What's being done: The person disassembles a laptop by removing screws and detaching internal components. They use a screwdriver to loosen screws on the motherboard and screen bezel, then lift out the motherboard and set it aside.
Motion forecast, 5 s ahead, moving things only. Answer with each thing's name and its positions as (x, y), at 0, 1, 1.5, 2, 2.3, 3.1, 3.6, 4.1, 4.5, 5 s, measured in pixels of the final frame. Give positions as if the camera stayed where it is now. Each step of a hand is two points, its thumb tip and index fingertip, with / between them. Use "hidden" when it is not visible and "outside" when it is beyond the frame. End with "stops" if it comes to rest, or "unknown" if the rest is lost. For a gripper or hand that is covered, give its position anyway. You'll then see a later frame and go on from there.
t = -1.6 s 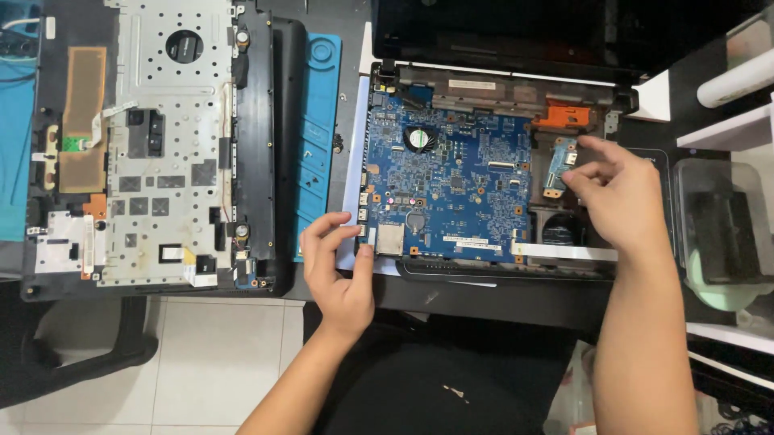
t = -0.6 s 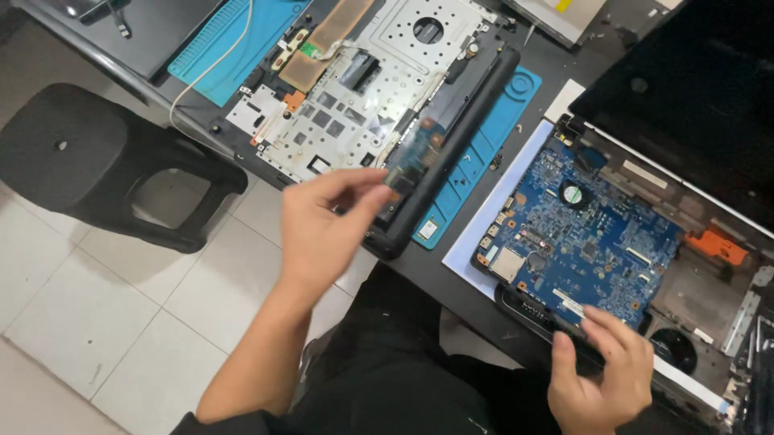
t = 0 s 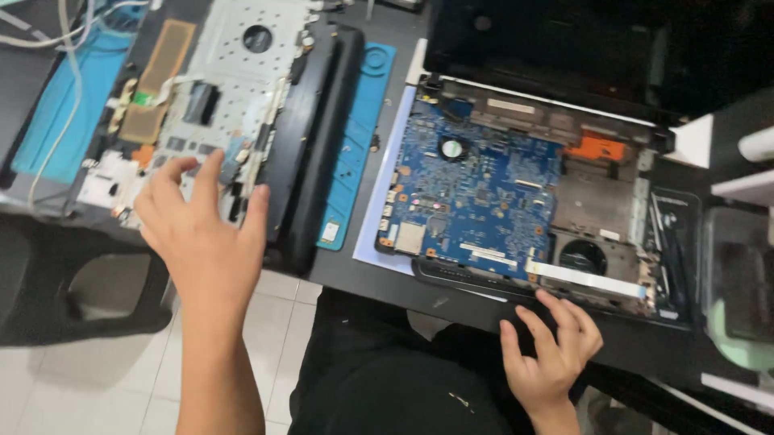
left hand: (270, 196)/(234, 161) (452, 277)/(431, 208) (443, 265)/(418, 199) (441, 265)/(403, 188) (441, 263)/(387, 182) (442, 262)/(367, 183) (442, 262)/(380, 181) (445, 264)/(396, 188) (449, 266)/(410, 201) (446, 263)/(412, 204)
right hand: (508, 320)/(522, 309) (554, 181)/(561, 172) (560, 185)/(569, 153) (559, 178)/(566, 175) (561, 176)/(564, 173) (566, 168)/(566, 164) (564, 169)/(564, 164) (571, 166)/(570, 164) (565, 173)/(569, 172) (565, 168)/(565, 177)

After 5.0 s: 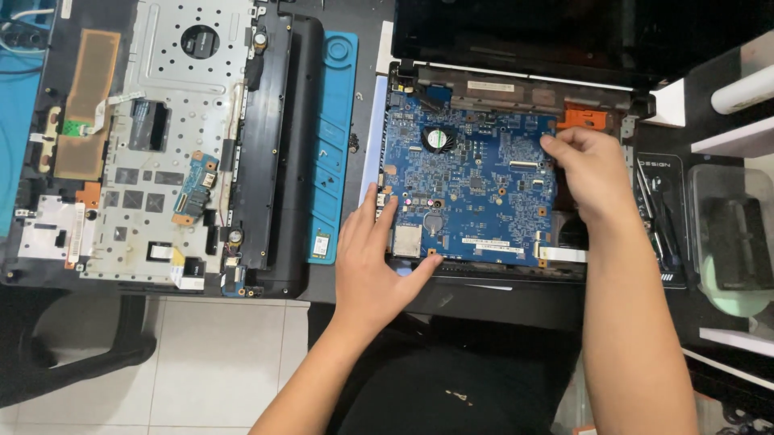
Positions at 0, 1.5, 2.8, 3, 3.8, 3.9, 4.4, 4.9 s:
right hand: (543, 140)/(544, 149) (405, 102)/(403, 90) (412, 93)/(408, 88) (402, 95)/(392, 80) (415, 79)/(416, 72) (417, 80)/(418, 73) (538, 95)/(540, 88) (536, 168)/(544, 154)

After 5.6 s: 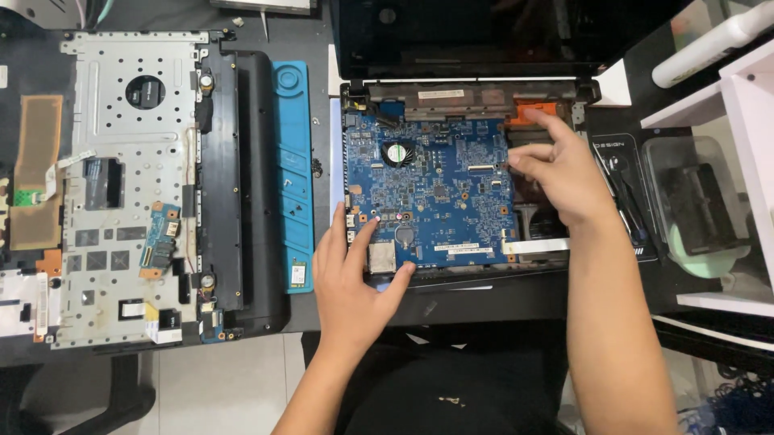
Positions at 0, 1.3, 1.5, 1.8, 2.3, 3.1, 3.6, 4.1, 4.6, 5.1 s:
left hand: (408, 267)/(373, 223) (358, 252)/(336, 214) (357, 253)/(333, 211) (358, 264)/(337, 210) (351, 261)/(343, 214) (362, 263)/(349, 219) (362, 258)/(352, 220) (344, 253)/(347, 219) (353, 253)/(349, 219) (410, 280)/(382, 236)
right hand: (514, 159)/(531, 109) (498, 157)/(505, 128) (500, 155)/(506, 127) (498, 152)/(505, 131) (494, 150)/(495, 137) (490, 148)/(493, 132) (488, 150)/(499, 126) (489, 154)/(511, 128) (490, 154)/(506, 134) (489, 159)/(495, 134)

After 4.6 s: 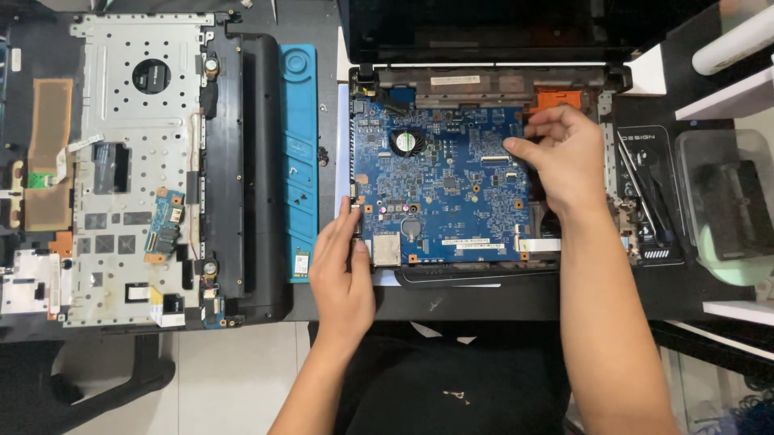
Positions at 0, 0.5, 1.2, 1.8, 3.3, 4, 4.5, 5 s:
left hand: (359, 245)/(355, 210) (416, 274)/(389, 229) (413, 270)/(387, 227) (377, 270)/(365, 224) (380, 254)/(368, 234) (390, 243)/(376, 212) (366, 103)/(357, 83) (375, 94)/(365, 88)
right hand: (508, 142)/(527, 121) (507, 149)/(515, 121) (522, 138)/(534, 95) (509, 144)/(525, 112) (519, 146)/(522, 143) (529, 149)/(542, 137) (580, 180)/(594, 168) (574, 180)/(586, 167)

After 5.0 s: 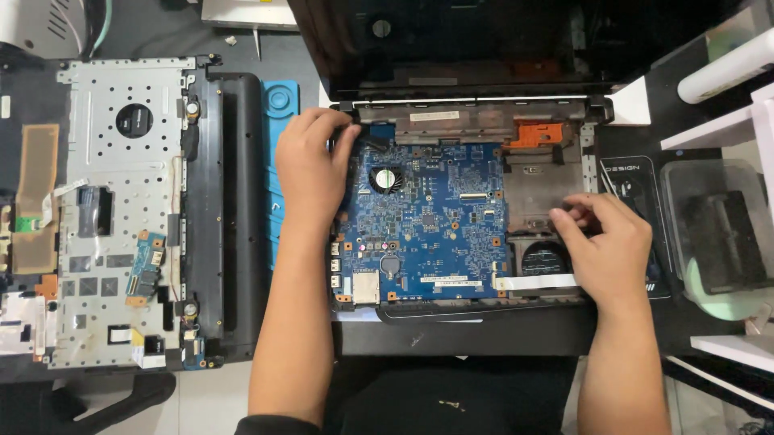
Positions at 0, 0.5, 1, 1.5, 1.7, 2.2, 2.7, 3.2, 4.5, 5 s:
left hand: (355, 127)/(344, 121) (350, 125)/(345, 115) (342, 133)/(344, 118) (354, 136)/(350, 131) (353, 143)/(349, 129) (354, 147)/(352, 133) (357, 135)/(351, 127) (368, 153)/(364, 140) (360, 123)/(358, 115) (358, 118)/(354, 116)
right hand: (556, 213)/(568, 201) (558, 213)/(570, 200) (562, 211)/(574, 200) (547, 202)/(568, 189) (444, 181)/(462, 154) (393, 118)/(399, 117) (362, 89)/(367, 90) (384, 113)/(379, 99) (509, 162)/(508, 150) (506, 164)/(510, 150)

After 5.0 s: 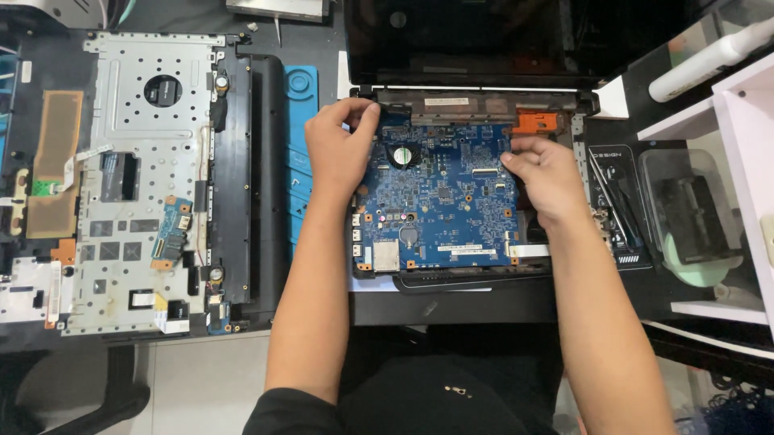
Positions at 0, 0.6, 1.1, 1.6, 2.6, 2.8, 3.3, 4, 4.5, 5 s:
blue and black screwdriver: (629, 217) (629, 217) (629, 217) (629, 217) (651, 220) (670, 206) (602, 105) (410, 60) (408, 49) (412, 43)
left hand: (374, 108)/(369, 106) (303, 85)/(328, 93) (321, 93)/(335, 96) (359, 102)/(356, 100) (359, 105)/(359, 98) (347, 115)/(349, 100) (347, 103)/(335, 90) (364, 105)/(350, 101) (361, 105)/(352, 97) (367, 105)/(374, 93)
right hand: (503, 157)/(505, 146) (510, 162)/(514, 156) (503, 164)/(513, 168) (530, 177)/(544, 171) (649, 233)/(663, 229) (677, 224)/(690, 221) (671, 103)/(654, 99) (417, 26)/(418, 20) (423, 9)/outside (424, 2)/outside

